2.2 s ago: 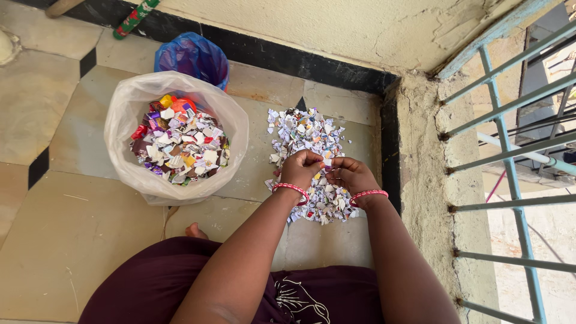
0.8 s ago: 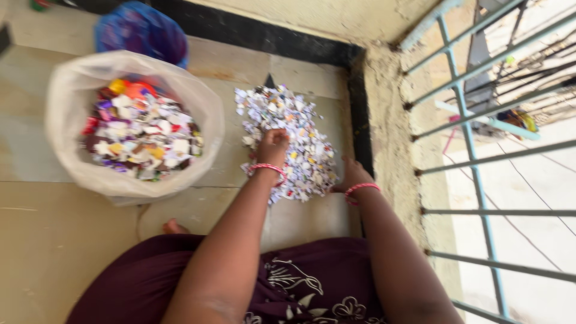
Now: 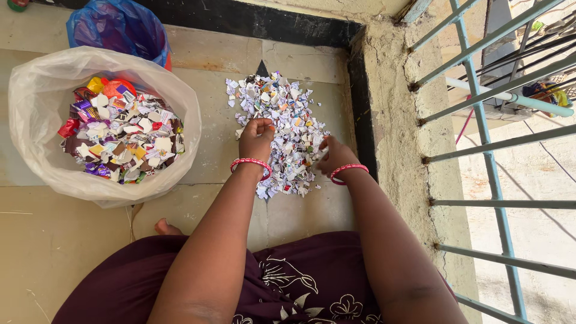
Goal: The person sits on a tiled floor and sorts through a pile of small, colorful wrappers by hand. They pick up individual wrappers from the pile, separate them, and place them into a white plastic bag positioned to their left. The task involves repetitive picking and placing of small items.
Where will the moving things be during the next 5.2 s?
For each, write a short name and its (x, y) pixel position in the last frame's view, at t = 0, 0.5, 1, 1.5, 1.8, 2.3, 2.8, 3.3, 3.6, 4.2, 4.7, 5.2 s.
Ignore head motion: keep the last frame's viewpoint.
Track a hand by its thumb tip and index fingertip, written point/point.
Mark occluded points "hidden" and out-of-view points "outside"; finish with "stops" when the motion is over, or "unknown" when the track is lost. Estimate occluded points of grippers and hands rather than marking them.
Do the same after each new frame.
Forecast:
small white and purple wrapper scrap: hidden hidden hidden (298, 143) (291, 145) (292, 150) (294, 145) (278, 136) (290, 143) (290, 145) (292, 140) hidden
left hand: (272, 128)/(270, 122) (270, 128)/(268, 122) (271, 129)/(269, 123) (291, 154)/(290, 141) (292, 154)/(288, 143) (284, 145)/(283, 143) (290, 151)/(287, 148) (283, 143)/(281, 135) (285, 147)/(286, 139) (287, 140)/(285, 140) (277, 132)/(278, 134) (283, 138)/(281, 137)
right hand: (315, 168)/(321, 152) (306, 162)/(301, 159) (301, 159)/(296, 150) (302, 150)/(303, 141) (297, 146)/(295, 142) (303, 154)/(296, 153) (292, 147)/(294, 144) (298, 143)/(299, 140) (294, 148)/(293, 141) (296, 146)/(292, 143) (292, 142)/(292, 141) (173, 124)/(164, 102)

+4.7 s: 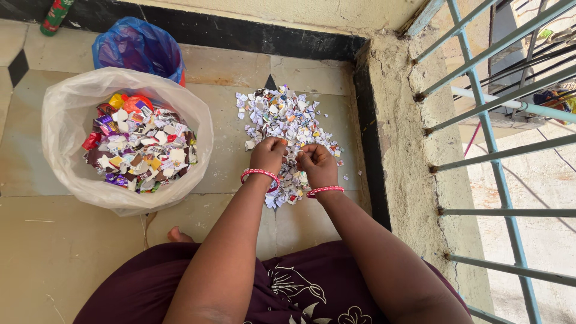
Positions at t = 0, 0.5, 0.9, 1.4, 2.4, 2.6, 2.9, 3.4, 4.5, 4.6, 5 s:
small white and yellow wrapper scrap: hidden hidden hidden hidden hidden (318, 152) (321, 156) (310, 152) (305, 150) stops
left hand: (286, 143)/(287, 145) (292, 148)/(290, 148) (287, 145)/(285, 142) (284, 143)/(284, 141) (284, 144)/(284, 141) (284, 144)/(283, 140) (285, 143)/(284, 140) (293, 152)/(293, 145) (299, 155)/(297, 150) stops
right hand: (300, 153)/(301, 151) (189, 136)/(181, 116) (293, 177)/(290, 171) (328, 170)/(332, 151) (317, 174)/(323, 155) (317, 160)/(316, 152) (317, 164)/(319, 153) (311, 157)/(310, 151) (310, 156)/(309, 149) (308, 157)/(308, 151) (311, 153)/(310, 151)

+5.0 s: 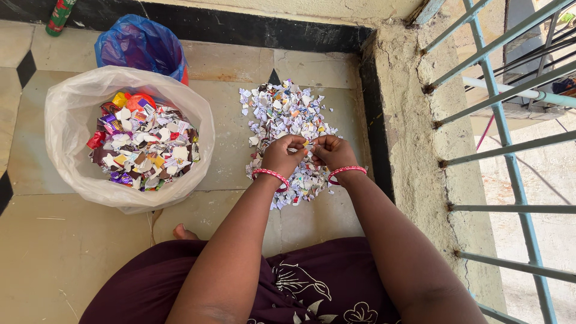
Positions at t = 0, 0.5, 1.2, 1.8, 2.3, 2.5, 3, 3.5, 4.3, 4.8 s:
pile of torn paper and wrapper scraps: (291, 134) (291, 134) (291, 134) (291, 134) (291, 134) (291, 134) (291, 134) (291, 147) (291, 139) (285, 137)
left hand: (305, 151)/(303, 143) (306, 150)/(302, 142) (296, 143)/(295, 142) (295, 145)/(296, 139) (294, 147)/(297, 140) (291, 145)/(292, 132) (302, 135)/(303, 127) (277, 131)/(275, 124) stops
right hand: (313, 148)/(312, 146) (312, 146)/(314, 140) (308, 147)/(306, 141) (309, 143)/(308, 143) (303, 148)/(305, 142) (305, 144)/(306, 138) (198, 133)/(185, 111) (322, 196)/(329, 169) (323, 159)/(318, 142) (344, 207)/(335, 206)

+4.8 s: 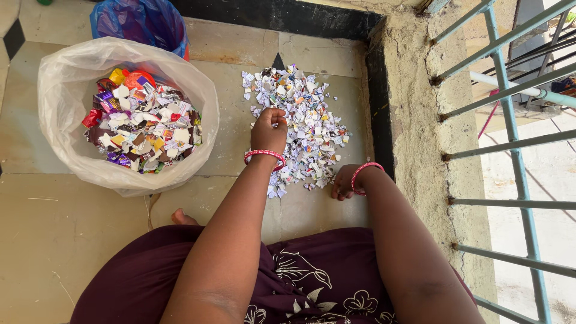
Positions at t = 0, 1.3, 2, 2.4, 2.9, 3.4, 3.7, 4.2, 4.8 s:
small white wrapper scrap: hidden (321, 140) (316, 141) (311, 138) (311, 135) (310, 136) (304, 135) (307, 139) hidden
left hand: (284, 122)/(282, 114) (290, 128)/(289, 120) (297, 142)/(298, 132) (308, 146)/(305, 136) (310, 139)/(308, 133) (305, 137)/(307, 136) (301, 136)/(300, 133) (303, 142)/(305, 141) (300, 125)/(304, 118)
right hand: (345, 198)/(336, 197) (322, 146)/(323, 137) (320, 138)/(319, 133) (317, 138)/(316, 131) (315, 135)/(314, 131) (315, 137)/(314, 129) (312, 138)/(308, 129) (310, 144)/(305, 134) (236, 115)/(238, 107)

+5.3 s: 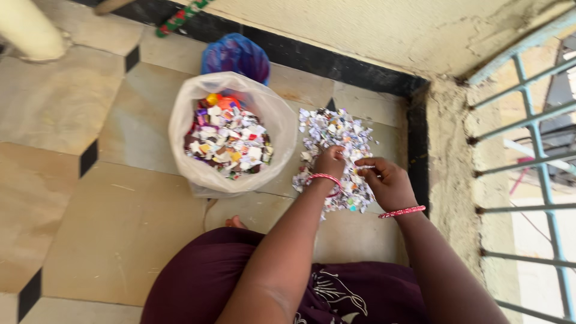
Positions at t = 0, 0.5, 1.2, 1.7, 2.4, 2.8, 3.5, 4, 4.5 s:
pile of torn paper and wrapper scraps: (337, 155) (346, 162) (356, 153) stops
left hand: (342, 158)/(344, 149) (306, 202)/(297, 158) (319, 170)/(314, 150) (361, 175)/(356, 172) (346, 167)/(348, 165) (359, 177)/(358, 171) (359, 172)/(361, 169) stops
right hand: (366, 172)/(358, 164) (357, 206)/(366, 184) (362, 193)/(367, 188) (362, 178)/(363, 171) (363, 175)/(366, 165) (363, 172)/(367, 164) (386, 154)/(361, 159) (361, 170)/(359, 163) (362, 170)/(359, 162)

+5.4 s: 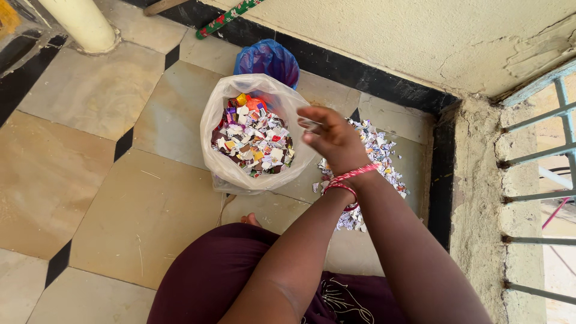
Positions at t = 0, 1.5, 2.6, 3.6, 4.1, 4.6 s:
left hand: (382, 176)/(378, 156) (345, 206)/(339, 174) (335, 199)/(332, 196) (333, 217)/(327, 201) (341, 191)/(335, 174) (356, 190)/(355, 178)
right hand: (312, 134)/(313, 116) (367, 216)/(379, 171) (406, 189)/(400, 177) (365, 214)/(368, 179) (389, 195)/(386, 180) (373, 211)/(371, 191)

